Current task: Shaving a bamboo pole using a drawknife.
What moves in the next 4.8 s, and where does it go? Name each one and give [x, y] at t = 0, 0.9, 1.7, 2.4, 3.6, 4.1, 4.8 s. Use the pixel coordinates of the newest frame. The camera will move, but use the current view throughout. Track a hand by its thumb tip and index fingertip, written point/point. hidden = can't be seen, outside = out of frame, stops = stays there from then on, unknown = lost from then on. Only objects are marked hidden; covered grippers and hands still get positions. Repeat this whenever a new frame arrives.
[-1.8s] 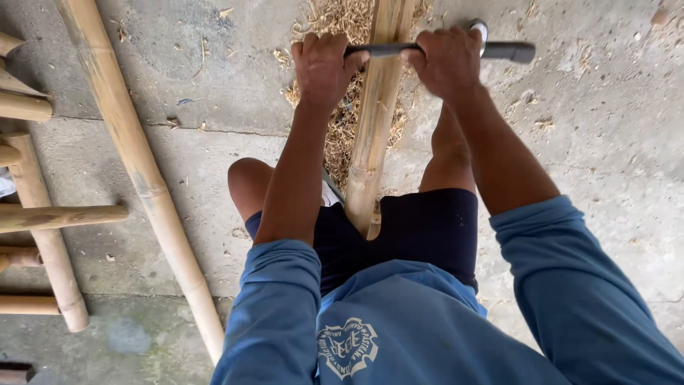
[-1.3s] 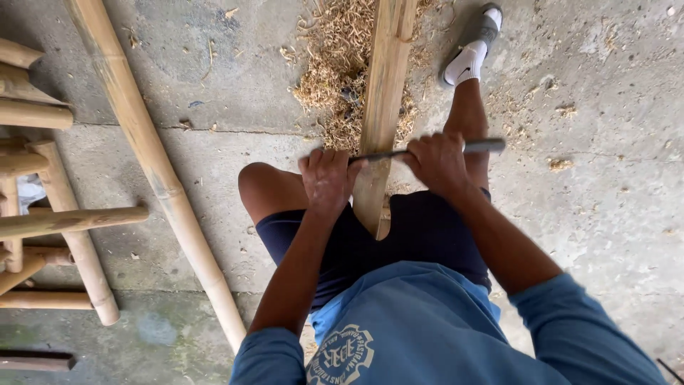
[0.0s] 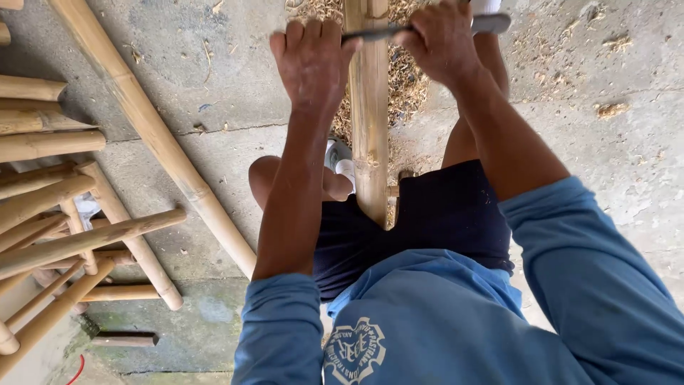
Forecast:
long dark-handled knife: [395, 32] [411, 98] [414, 127] [408, 175] [406, 165] [408, 147] [403, 2]
left hand: [362, 38]/[331, 37] [372, 106]/[346, 103] [370, 141]/[351, 140] [356, 176]/[352, 169] [352, 164]/[346, 162] [352, 154]/[343, 157] [344, 20]/[321, 23]
right hand: [404, 41]/[419, 42] [408, 97]/[433, 103] [408, 132]/[431, 129] [415, 176]/[429, 169] [413, 162]/[425, 160] [413, 139]/[422, 137] [417, 7]/[432, 11]

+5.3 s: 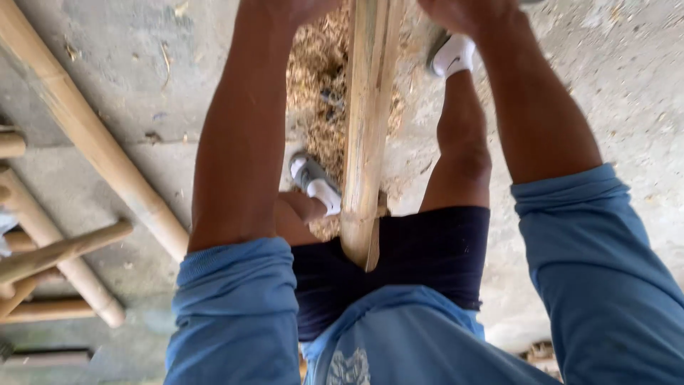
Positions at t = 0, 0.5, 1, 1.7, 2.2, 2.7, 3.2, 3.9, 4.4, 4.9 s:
long dark-handled knife: [396, 83] [395, 60] [393, 157] outside [437, 148] [433, 180] [451, 185] [464, 186] [475, 176] [452, 175]
shaved bamboo pole with notched end: [369, 107] [369, 107] [369, 107] [369, 107] [369, 107] [358, 126] [334, 125] [364, 120] [377, 117] [398, 113]

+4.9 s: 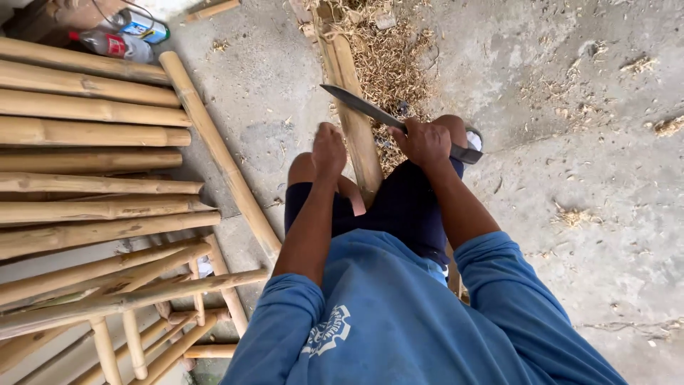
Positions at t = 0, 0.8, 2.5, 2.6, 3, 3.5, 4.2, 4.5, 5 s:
long dark-handled knife: [399, 125] [399, 131] [358, 35] [359, 41] [370, 74] [368, 62] [378, 143] [370, 102] [366, 32]
left hand: [339, 130]/[337, 129] [347, 122]/[345, 112] unknown
right hand: [391, 129]/[411, 133] [401, 141]/[413, 138] [399, 23]/[409, 27] [402, 20]/[409, 25] [408, 46]/[423, 59] [407, 36]/[422, 47] [411, 128]/[423, 138] [407, 101]/[417, 108] [407, 44]/[415, 43]

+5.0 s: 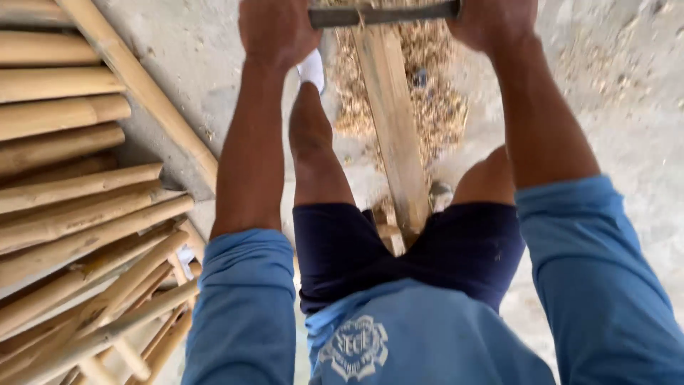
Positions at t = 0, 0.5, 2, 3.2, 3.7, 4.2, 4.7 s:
long dark-handled knife: [393, 14] [388, 55] [423, 169] [421, 170] [418, 163] [421, 164] [420, 156]
left hand: [310, 37]/[299, 28] [317, 64]/[301, 57] [359, 180]/[348, 171] [355, 178]/[347, 167] [364, 173]/[351, 174] [363, 174]/[355, 172] [361, 165]/[353, 165]
right hand: [447, 29]/[459, 28] [446, 35]/[462, 53] [468, 152]/[476, 159] [426, 188]/[445, 170] [420, 176]/[442, 156] [421, 179]/[451, 164] [423, 169]/[450, 155]

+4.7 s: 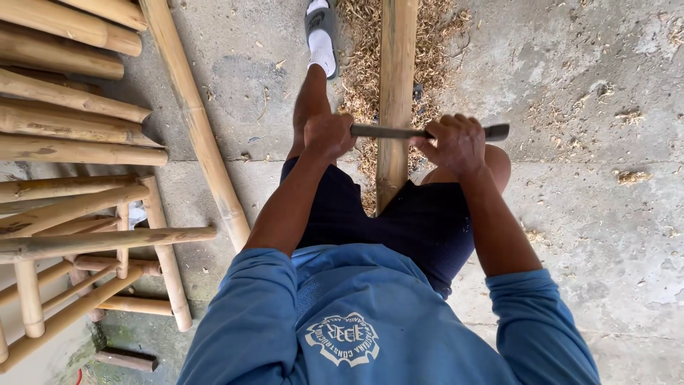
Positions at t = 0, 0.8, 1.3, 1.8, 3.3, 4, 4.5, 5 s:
long dark-handled knife: [408, 134] [411, 148] [412, 146] [416, 137] [424, 64] [413, 121] [418, 53] outside
left hand: [354, 132]/[346, 132] [356, 146]/[351, 140] [360, 145]/[355, 140] [362, 143]/[354, 139] [364, 86]/[356, 86] [360, 113]/[351, 111] [356, 33]/[353, 32] outside
right hand: [410, 140]/[434, 138] [403, 155]/[422, 149] [403, 152]/[424, 150] [403, 144]/[431, 149] [409, 68]/[431, 74] [407, 116]/[428, 120] [421, 45]/[433, 58] outside/[448, 2]

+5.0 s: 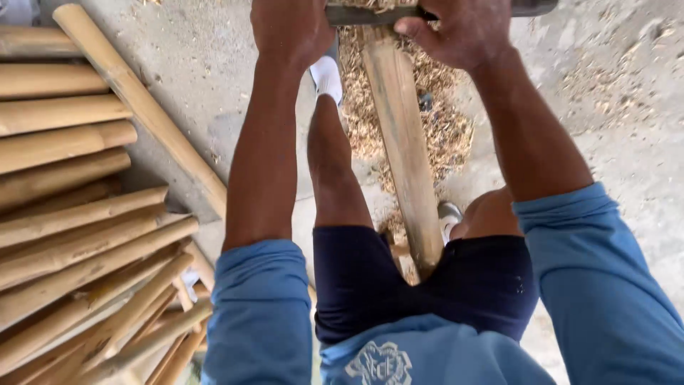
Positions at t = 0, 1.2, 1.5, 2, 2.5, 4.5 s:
long dark-handled knife: [411, 14] [420, 161] [393, 48] [424, 215] [415, 142] [410, 25]
left hand: [332, 68]/[328, 69] [358, 153]/[350, 161] [323, 59]/[317, 59] [366, 208]/[361, 213] [353, 126]/[344, 140] [347, 58]/[335, 55]
right hand: [409, 52]/[426, 43] [424, 168]/[437, 163] [396, 53]/[421, 52] [419, 224]/[438, 215] [418, 153]/[434, 149] unknown

